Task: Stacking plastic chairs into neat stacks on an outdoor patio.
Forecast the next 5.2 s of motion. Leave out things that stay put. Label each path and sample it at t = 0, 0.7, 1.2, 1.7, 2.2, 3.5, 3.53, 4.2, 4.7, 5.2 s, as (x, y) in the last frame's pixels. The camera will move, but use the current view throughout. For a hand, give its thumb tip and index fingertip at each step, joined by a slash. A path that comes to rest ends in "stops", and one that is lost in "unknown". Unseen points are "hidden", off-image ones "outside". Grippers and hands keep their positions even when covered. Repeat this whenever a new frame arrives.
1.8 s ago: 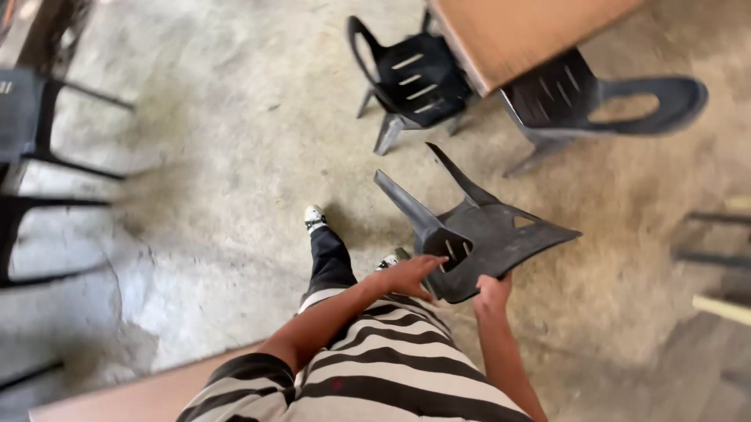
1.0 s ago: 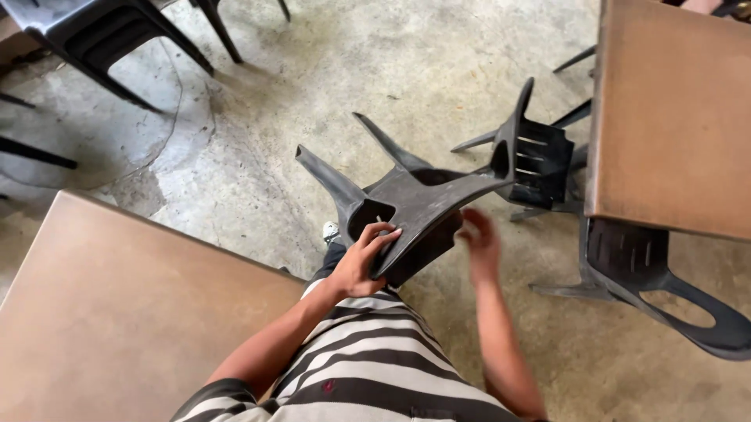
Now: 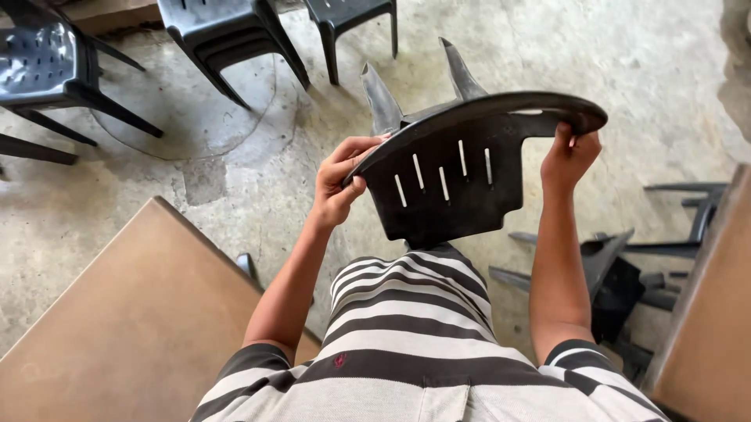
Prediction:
black plastic chair with five seat slots: (446, 152) outside outside outside outside outside outside outside outside outside
left hand: (364, 180)/(386, 148) outside outside outside outside outside outside outside outside outside
right hand: (565, 118)/(561, 139) outside outside outside outside outside outside outside outside outside

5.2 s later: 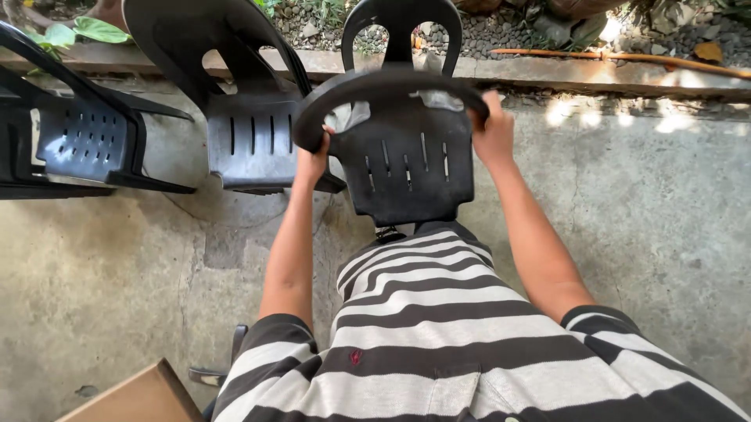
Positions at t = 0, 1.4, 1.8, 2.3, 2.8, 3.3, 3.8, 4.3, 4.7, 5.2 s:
black plastic chair with five seat slots: (401, 135) (401, 102) (387, 118) (379, 112) (387, 104) (388, 99) (380, 88) stops
left hand: (326, 133)/(334, 133) (335, 38)/(325, 45) (328, 70)/(320, 86) (321, 54)/(301, 45) (349, 128)/(343, 122) (360, 154)/(353, 155) (356, 111)/(345, 99) (330, 178)/(317, 162) (287, 194)/(246, 180) (334, 317)/(303, 327)
right hand: (467, 104)/(476, 105) (494, 8)/outside (450, 64)/(457, 46) (435, 36)/(438, 38) (448, 19)/(448, 22) (437, 33)/(460, 10) (411, 122)/(413, 89) (373, 173)/(364, 150) (335, 161)/(317, 121) (310, 240)/(274, 211)

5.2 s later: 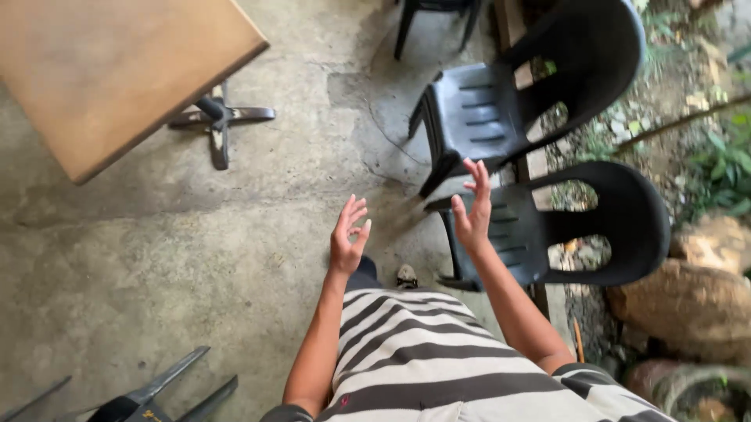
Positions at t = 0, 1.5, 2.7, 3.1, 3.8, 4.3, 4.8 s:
black plastic chair with four seat slots: hidden outside outside outside outside (94, 373) (370, 278)
left hand: (369, 225)/(354, 198) outside outside outside outside (120, 235)/(167, 277) (410, 132)/(409, 187)
right hand: (451, 197)/(476, 163) outside outside outside outside outside (473, 401)/(462, 396)

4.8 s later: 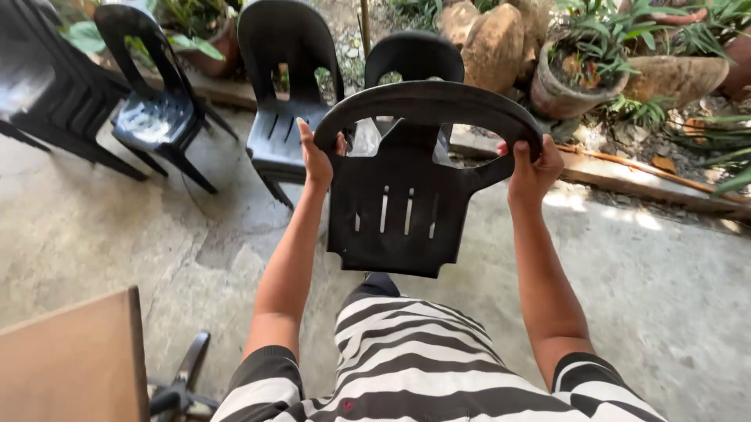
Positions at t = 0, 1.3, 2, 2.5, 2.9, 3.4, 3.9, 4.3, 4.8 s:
black plastic chair with four seat slots: (401, 176) (396, 107) (409, 70) (386, 96) (290, 164) (173, 192) (180, 173) (206, 176) (224, 156)
left hand: (294, 123)/(338, 152) (358, 20)/(360, 24) outside (269, 33)/(259, 21) (132, 189)/(99, 191) outside (42, 134)/(49, 137) (107, 132)/(110, 126) (135, 85)/(140, 84)
right hand: (523, 136)/(519, 150) (451, 40)/(458, 42) outside outside (326, 31)/(329, 30) (179, 83)/(185, 77) (171, 95)/(174, 89) (194, 122)/(197, 115) (216, 113)/(226, 105)

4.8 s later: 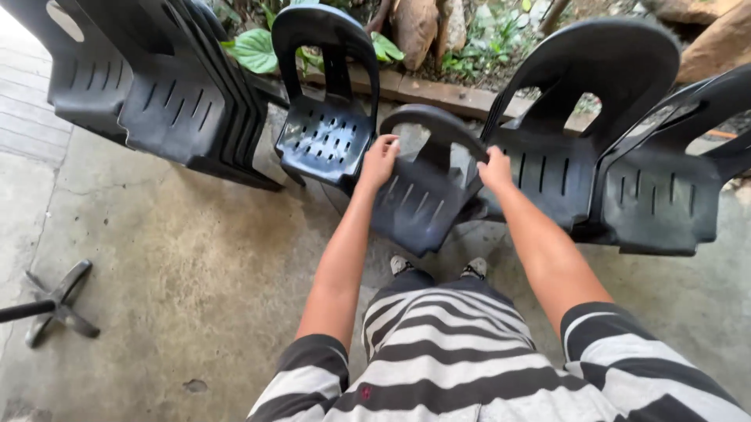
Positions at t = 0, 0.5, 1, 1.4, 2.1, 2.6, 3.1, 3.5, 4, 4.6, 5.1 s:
black plastic chair with four seat slots: (425, 185) (428, 163) (422, 158) (420, 160) (410, 156) (410, 156) (410, 156) (410, 156) hidden hidden hidden
left hand: (396, 143)/(396, 137) (365, 193)/(358, 191) (377, 177)/(365, 166) (382, 166)/(366, 163) (381, 101)/(366, 93) (433, 150)/(437, 127) (572, 272)/(584, 259) outside outside outside outside
right hand: (475, 162)/(485, 149) (445, 147)/(457, 130) (451, 102)/(462, 81) (456, 90)/(466, 76) (418, 87)/(427, 64) (465, 170)/(479, 153) (625, 341)/(666, 335) outside outside outside outside

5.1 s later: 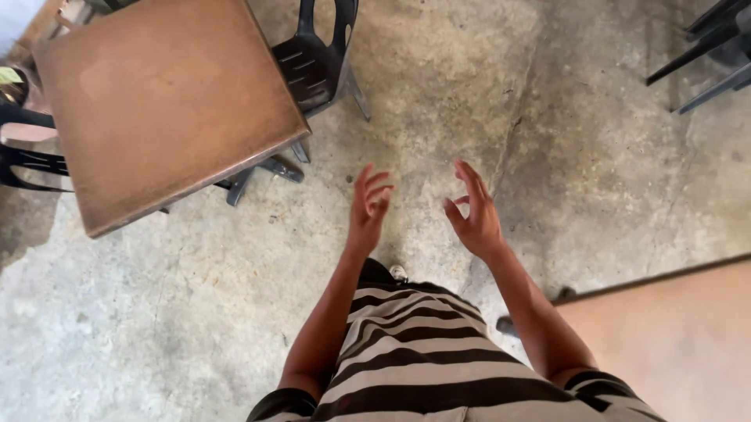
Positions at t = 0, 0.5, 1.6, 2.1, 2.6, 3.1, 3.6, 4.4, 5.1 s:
black plastic chair with five seat slots: (319, 64) (319, 64) (306, 88) (322, 78) (337, 102) (344, 108) (343, 111) (344, 150) (352, 356)
left hand: (387, 198)/(370, 170) (340, 54)/(345, 46) (352, 36)/(353, 38) (405, 47)/(398, 58) (476, 11)/(496, 28) (410, 46)/(417, 72) (398, 66)/(404, 88) (416, 130)/(420, 141) outside
right hand: (443, 204)/(455, 167) (389, 99)/(395, 67) outside (374, 10)/(365, 15) (404, 59)/(390, 68) (370, 67)/(366, 74) (366, 78)/(356, 89) (345, 161)/(344, 169) (313, 354)/(292, 346)

